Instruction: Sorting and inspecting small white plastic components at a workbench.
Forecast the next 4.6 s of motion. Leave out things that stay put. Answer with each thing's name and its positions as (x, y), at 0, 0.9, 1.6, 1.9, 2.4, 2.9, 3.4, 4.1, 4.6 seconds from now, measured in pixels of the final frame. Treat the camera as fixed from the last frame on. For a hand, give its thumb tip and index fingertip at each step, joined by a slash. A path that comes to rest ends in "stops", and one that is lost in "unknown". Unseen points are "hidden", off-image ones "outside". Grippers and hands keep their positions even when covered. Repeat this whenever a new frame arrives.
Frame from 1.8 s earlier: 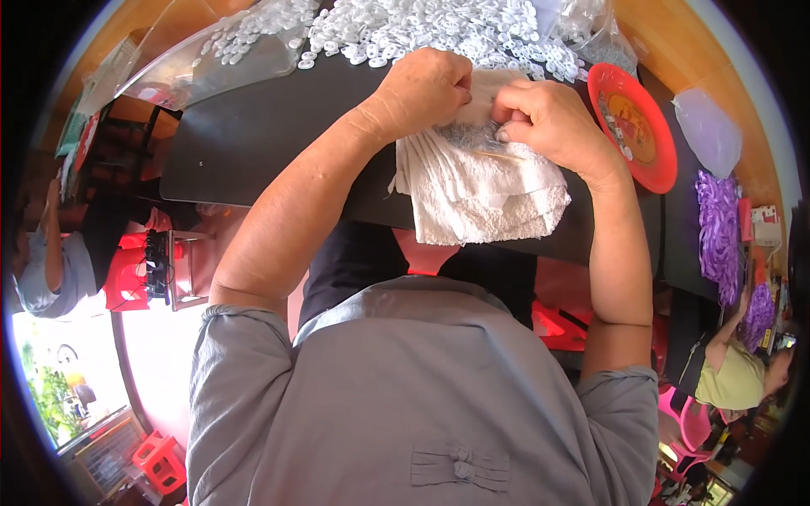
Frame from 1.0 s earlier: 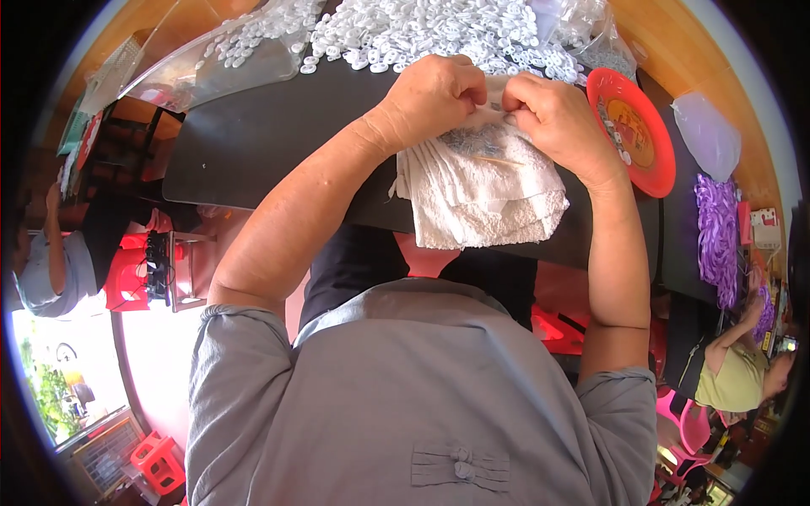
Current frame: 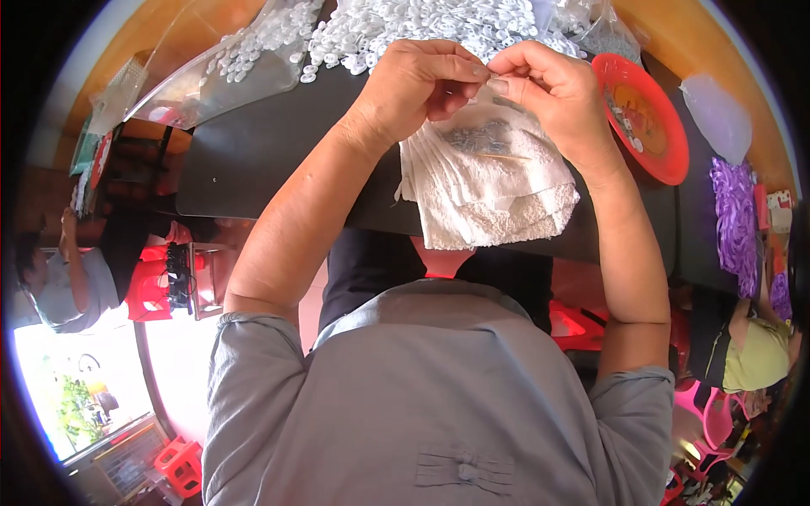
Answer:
small white plastic piece: hidden (486, 77) (499, 60) (492, 69) (494, 67) (496, 69) (485, 75) (482, 79) (488, 75)
left hand: (479, 66)/(483, 78) (485, 90)/(483, 69) (496, 70)/(491, 76) (485, 55)/(484, 67) (486, 65)/(483, 73) (485, 69)/(485, 75) (477, 66)/(477, 73) (478, 71)/(480, 79) (482, 75)/(479, 82)
right hand: (504, 80)/(499, 71) (500, 74)/(497, 69) (511, 62)/(510, 53) (505, 61)/(504, 56) (509, 66)/(510, 61) (507, 68)/(506, 64) (492, 70)/(490, 73) (489, 79)/(491, 82) (497, 73)/(495, 72)

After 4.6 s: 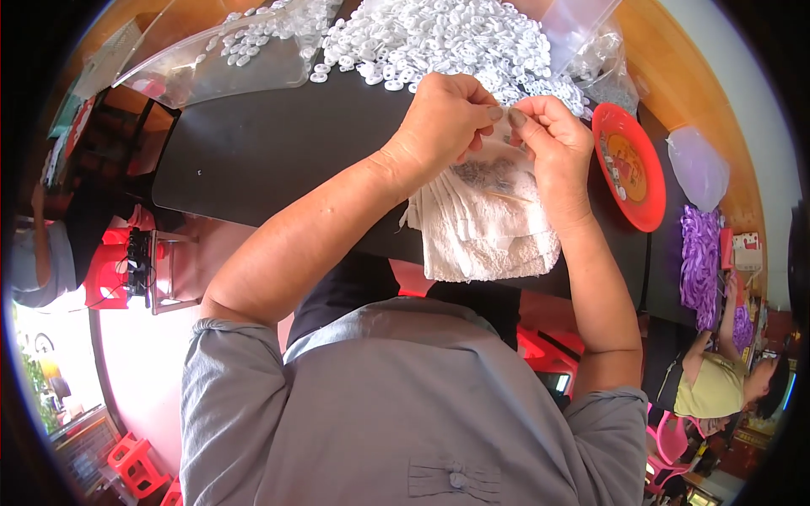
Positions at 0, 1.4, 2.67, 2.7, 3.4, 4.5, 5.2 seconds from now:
small white plastic piece: hidden hidden (521, 77) (522, 77) hidden (527, 98) (508, 107)
left hand: (500, 112)/(494, 118) (495, 113)/(493, 118) (495, 111)/(493, 116) (494, 109)/(492, 115) (488, 101)/(485, 107) (497, 100)/(493, 108) (499, 106)/(495, 115)
right hand: (514, 112)/(511, 111) (533, 72)/(528, 64) (530, 81)/(528, 75) (530, 80)/(529, 74) (531, 125)/(521, 117) (529, 99)/(523, 108) (514, 107)/(509, 115)

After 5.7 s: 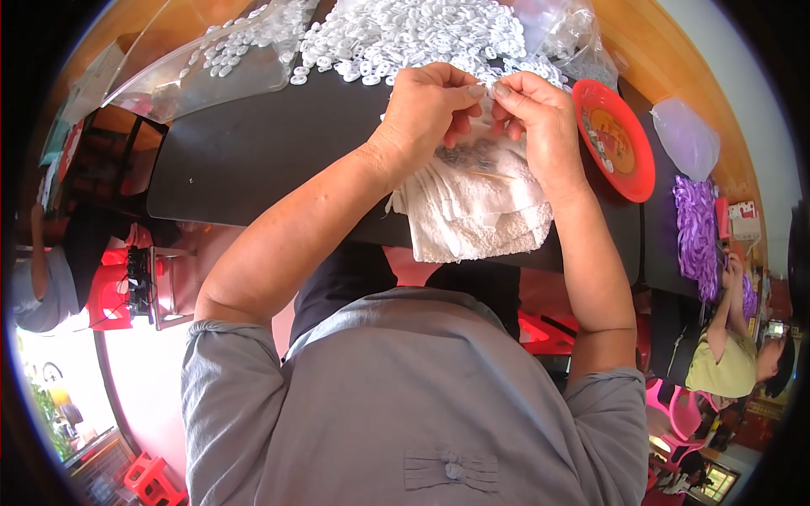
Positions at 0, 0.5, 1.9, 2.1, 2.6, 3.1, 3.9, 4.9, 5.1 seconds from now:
small white plastic piece: (489, 90) (485, 95) (531, 116) (532, 116) (532, 116) (511, 114) hidden hidden hidden
left hand: (482, 88)/(477, 95) (481, 92)/(475, 99) (483, 101)/(477, 105) (481, 103)/(476, 106) (483, 106)/(479, 108) (513, 122)/(516, 109) (319, 24)/outside (379, 268)/(395, 236) (464, 125)/(459, 124)
right hand: (499, 86)/(491, 96) (494, 90)/(487, 102) (534, 118)/(545, 120) (534, 117)/(546, 119) (534, 114)/(543, 118) (521, 109)/(518, 131) (526, 81)/(529, 85) (492, 131)/(506, 125) (512, 114)/(518, 114)

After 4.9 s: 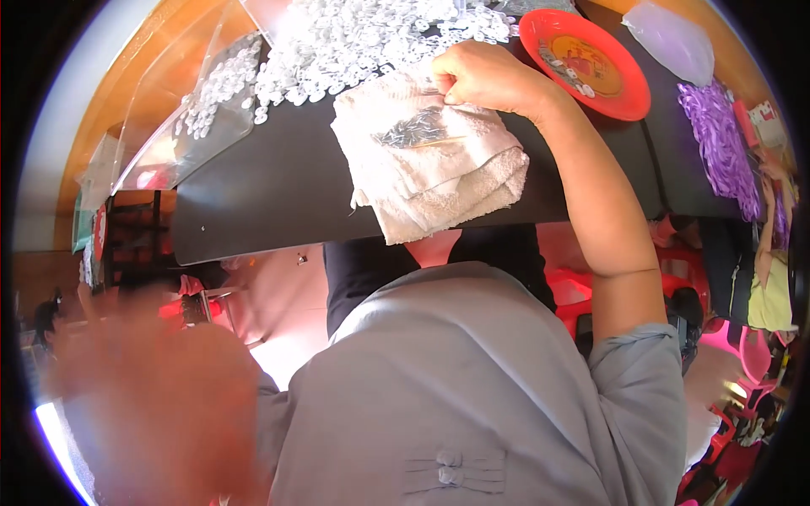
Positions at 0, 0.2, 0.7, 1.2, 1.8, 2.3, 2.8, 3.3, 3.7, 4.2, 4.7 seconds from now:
left hand: (305, 261)/(315, 231) (375, 107)/(376, 107) (425, 93)/(427, 91) (406, 71)/(407, 75) (409, 71)/(410, 84) (412, 70)/(415, 85) (346, 46)/(344, 49) (368, 73)/(367, 73) (373, 68)/(370, 66) (395, 61)/(388, 60) (417, 50)/(420, 58)
right hand: (448, 97)/(460, 86) (458, 73)/(465, 71) (463, 90)/(453, 88) (442, 86)/(436, 78) (444, 64)/(442, 59) (434, 74)/(434, 70) (433, 67)/(433, 62) (428, 77)/(425, 73) (428, 72)/(426, 69) (430, 71)/(426, 66) (428, 44)/(425, 39)

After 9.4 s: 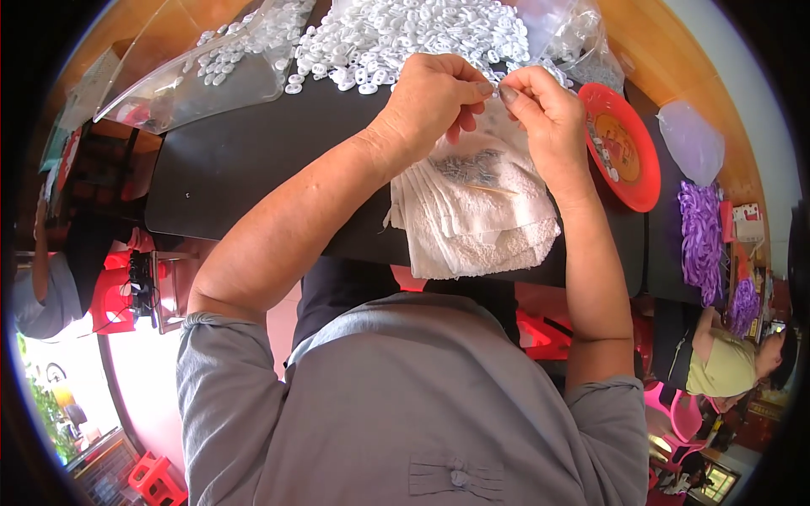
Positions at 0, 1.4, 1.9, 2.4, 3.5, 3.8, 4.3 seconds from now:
small white plastic piece: hidden hidden hidden (506, 68) (512, 93) stops
left hand: (488, 87)/(485, 93) (483, 111)/(482, 112) (484, 107)/(484, 107) (484, 101)/(484, 105) stops
right hand: (508, 89)/(505, 87) (497, 61)/(500, 52) (507, 68)/(511, 60) (506, 71)/(509, 64) (513, 95)/(515, 91) (518, 118)/(525, 110) (518, 96)/(514, 95)

